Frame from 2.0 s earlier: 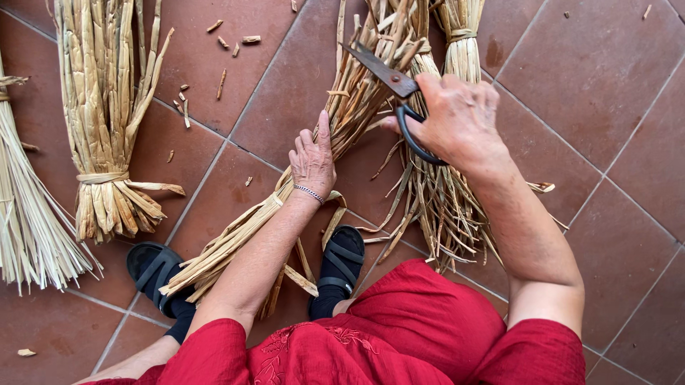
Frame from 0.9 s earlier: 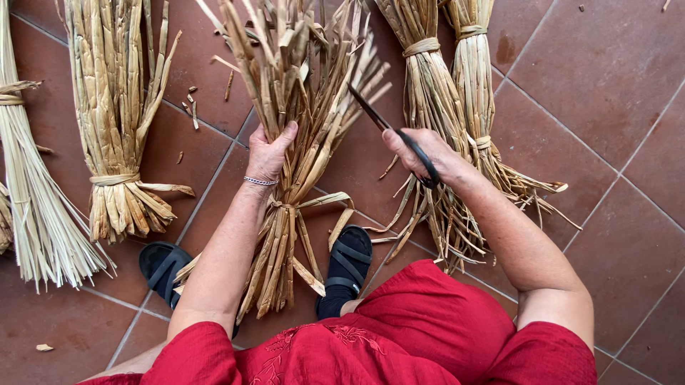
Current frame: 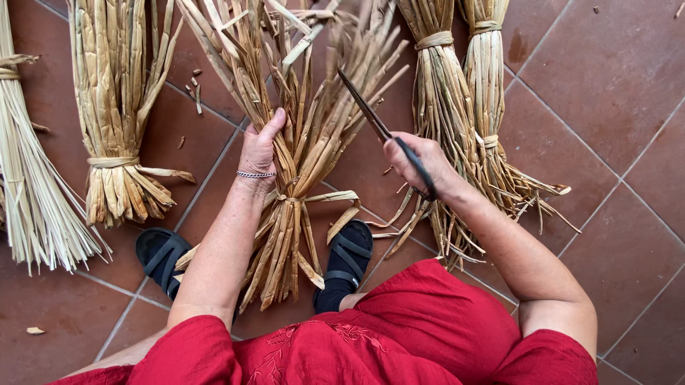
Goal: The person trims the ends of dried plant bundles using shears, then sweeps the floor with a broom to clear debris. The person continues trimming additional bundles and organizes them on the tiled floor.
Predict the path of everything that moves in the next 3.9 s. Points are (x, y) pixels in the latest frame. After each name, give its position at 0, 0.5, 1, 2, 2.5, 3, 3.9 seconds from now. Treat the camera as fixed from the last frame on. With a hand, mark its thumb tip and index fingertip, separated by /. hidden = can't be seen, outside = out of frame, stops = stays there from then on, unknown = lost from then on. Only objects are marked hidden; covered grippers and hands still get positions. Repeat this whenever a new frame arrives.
black-handled shears: (390, 137) (365, 146) (373, 157) (411, 101) (415, 82) (431, 70) (380, 141)
left hand: (280, 114)/(280, 108) (291, 120)/(285, 107) (286, 115)/(281, 105) (280, 122)/(276, 106) (273, 121)/(273, 111) (313, 125)/(269, 84) (301, 97)/(302, 94)
right hand: (385, 145)/(386, 142) (360, 180)/(374, 136) (364, 172)/(372, 149) (433, 98)/(386, 98) (407, 93)/(405, 102) (416, 75)/(427, 79) (393, 144)/(368, 134)

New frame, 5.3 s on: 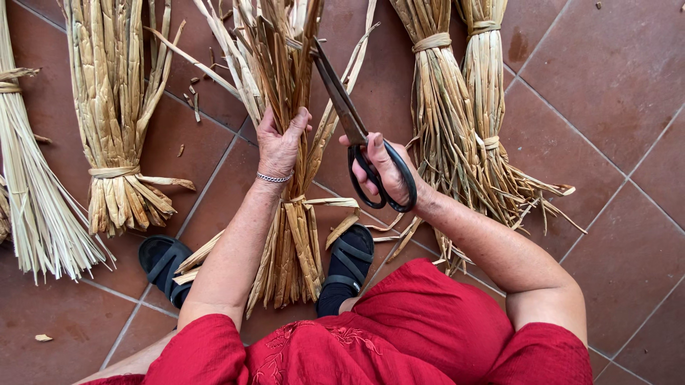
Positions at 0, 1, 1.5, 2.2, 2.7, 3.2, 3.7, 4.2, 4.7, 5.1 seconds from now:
black-handled shears: (360, 141) (387, 113) (432, 65) (377, 151) (367, 138) (354, 119) (356, 114) (390, 105) (418, 95) (441, 84)
loose tan stalk bundle with one tie: (287, 144) (283, 148) (282, 149) (278, 146) (284, 145) (287, 142) (288, 141) (289, 147) (311, 147) (182, 116)
left hand: (303, 110)/(298, 100) (281, 110)/(285, 113) (279, 110)/(284, 110) (262, 102)/(269, 97) (281, 105)/(276, 99) (294, 112)/(289, 103) (299, 115)/(295, 105) (301, 123)/(253, 88) (316, 184)/(294, 132) (201, 91)/(104, 29)
right hand: (376, 137)/(344, 142) (410, 117)/(374, 100) (446, 63)/(405, 68) (368, 159)/(374, 157) (361, 161)/(363, 121) (365, 128)/(343, 115) (355, 129)/(344, 110) (402, 108)/(375, 107) (435, 92)/(400, 91) (450, 100)/(424, 79)

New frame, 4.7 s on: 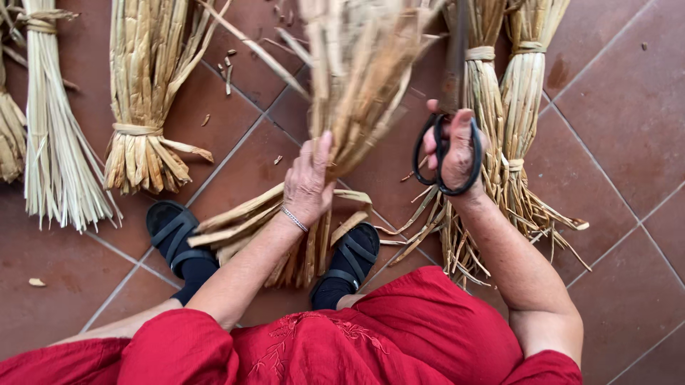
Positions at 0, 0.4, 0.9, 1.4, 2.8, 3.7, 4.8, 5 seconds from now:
black-handled shears: (452, 112) (477, 107) (425, 123) (425, 111) (402, 126) stops
loose tan stalk bundle with one tie: (332, 144) (213, 93) (181, 82) (187, 44) (565, 68) (577, 84) stops
pale thin straw broom: (48, 107) (48, 107) (48, 107) (48, 107) (48, 107) (200, 50) (279, 149) (325, 84)
left hand: (330, 181)/(319, 127) (236, 71)/outside (198, 112)/(118, 31) (199, 75)/outside (206, 34)/outside (230, 59)/(222, 60) (165, 80)/(195, 109) (160, 24)/(192, 56)
right hand: (471, 113)/(432, 105) (486, 125)/(460, 97) (418, 133)/(424, 120) (418, 123)/(432, 105) (517, 149)/(610, 104) (444, 117)/(444, 102) (391, 226)/(390, 197) (403, 199)/(410, 169)

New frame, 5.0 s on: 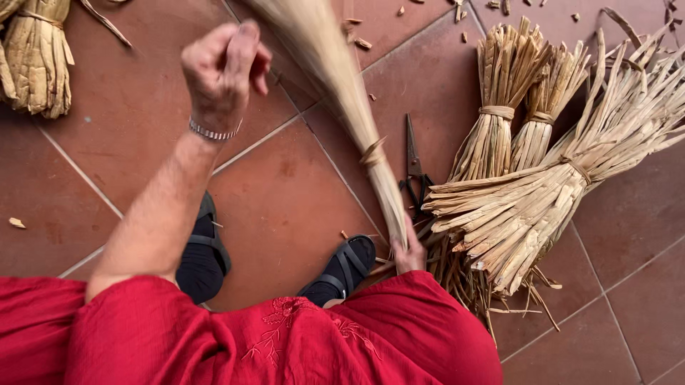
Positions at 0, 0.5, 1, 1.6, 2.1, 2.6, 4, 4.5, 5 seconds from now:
pale thin straw broom: (351, 112) (398, 74) outside outside outside outside (383, 8) (384, 31) (381, 43)
thick tan bundle of wide stalks: outside outside outside outside outside outside (230, 14) stops
pile of stalk clippings: outside outside outside outside outside outside outside (466, 39) (466, 39)
left hand: (244, 27)/(258, 60) (159, 66)/(143, 14) (110, 13)/outside (81, 41)/outside (83, 64)/outside (70, 43)/outside unknown
right hand: (395, 234)/(408, 207) (380, 194)/(390, 174) (434, 136)/(438, 131) outside (350, 69)/(348, 76) (356, 49)/(354, 56) (362, 110)/(361, 116) (350, 131)/(349, 136) (343, 143)/(342, 148)

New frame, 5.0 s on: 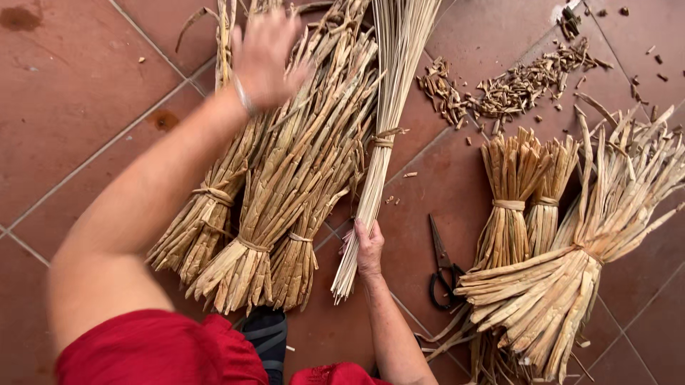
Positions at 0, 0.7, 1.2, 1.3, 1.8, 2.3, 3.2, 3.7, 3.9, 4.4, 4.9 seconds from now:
black-handled shears: (442, 265) (442, 265) (442, 265) (442, 265) (442, 265) (442, 265) (441, 249) (444, 235) (462, 254) stops
pale thin straw broom: (385, 139) (399, 149) (362, 184) (405, 186) (331, 180) (297, 147) (334, 183) (360, 178) (484, 169) (503, 235) (539, 218)
thick tan bundle of wide stalks: (273, 182) (222, 149) (147, 171) (147, 171) (147, 171) (147, 171) (147, 171) (147, 171) (147, 171) (147, 171) hidden
short-tied tan stalk bundle: (312, 203) (271, 144) (201, 161) stops
tan stalk bundle with knotted tie: (219, 176) (161, 112) (87, 102) (87, 102) hidden hidden hidden hidden hidden hidden hidden
tan bundle with thin straggly tips: (506, 225) (506, 225) (506, 225) (506, 225) (506, 225) (501, 236) (576, 300) stops
left hand: (316, 97)/(303, 37) (276, 222)/(284, 180) (225, 200)/(236, 167) (256, 212)/(260, 189) (309, 233)/(300, 205) (269, 212)/(264, 194) (287, 234)/(283, 226) (341, 223)/(324, 193) (458, 219)/(452, 196) (399, 269)/(397, 261) (379, 284)/(380, 277)
right hand: (358, 221)/(357, 224) (352, 239)/(365, 222) (347, 251)/(345, 250) (371, 243)/(367, 246) (278, 284)/(295, 251) (450, 251)/(451, 225) (440, 264)/(441, 245) (423, 249)/(436, 221) (467, 214)/(467, 172) (509, 252)/(510, 232) (534, 218)/(539, 210)

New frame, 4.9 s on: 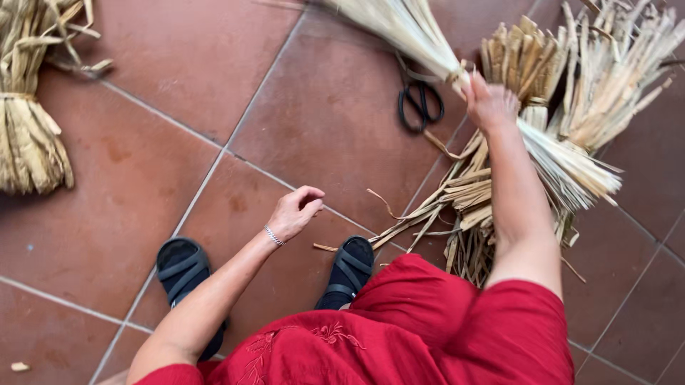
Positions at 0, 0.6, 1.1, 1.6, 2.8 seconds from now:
black-handled shears: (413, 88) (413, 88) (413, 88) hidden (415, 126)
loose tan stalk bundle with one tie: (583, 123) (583, 123) (583, 123) (583, 123) (544, 189)
pale thin straw broom: (460, 77) (402, 71) (304, 71) (285, 77) (300, 90)
left hand: (319, 203)/(320, 198) (331, 170)/(328, 160) (303, 151)/(280, 126) (280, 157)/(260, 130) (370, 172)/(368, 119)
right hand: (463, 83)/(468, 73) (390, 68)/(390, 74) (410, 71)/(432, 38) unknown

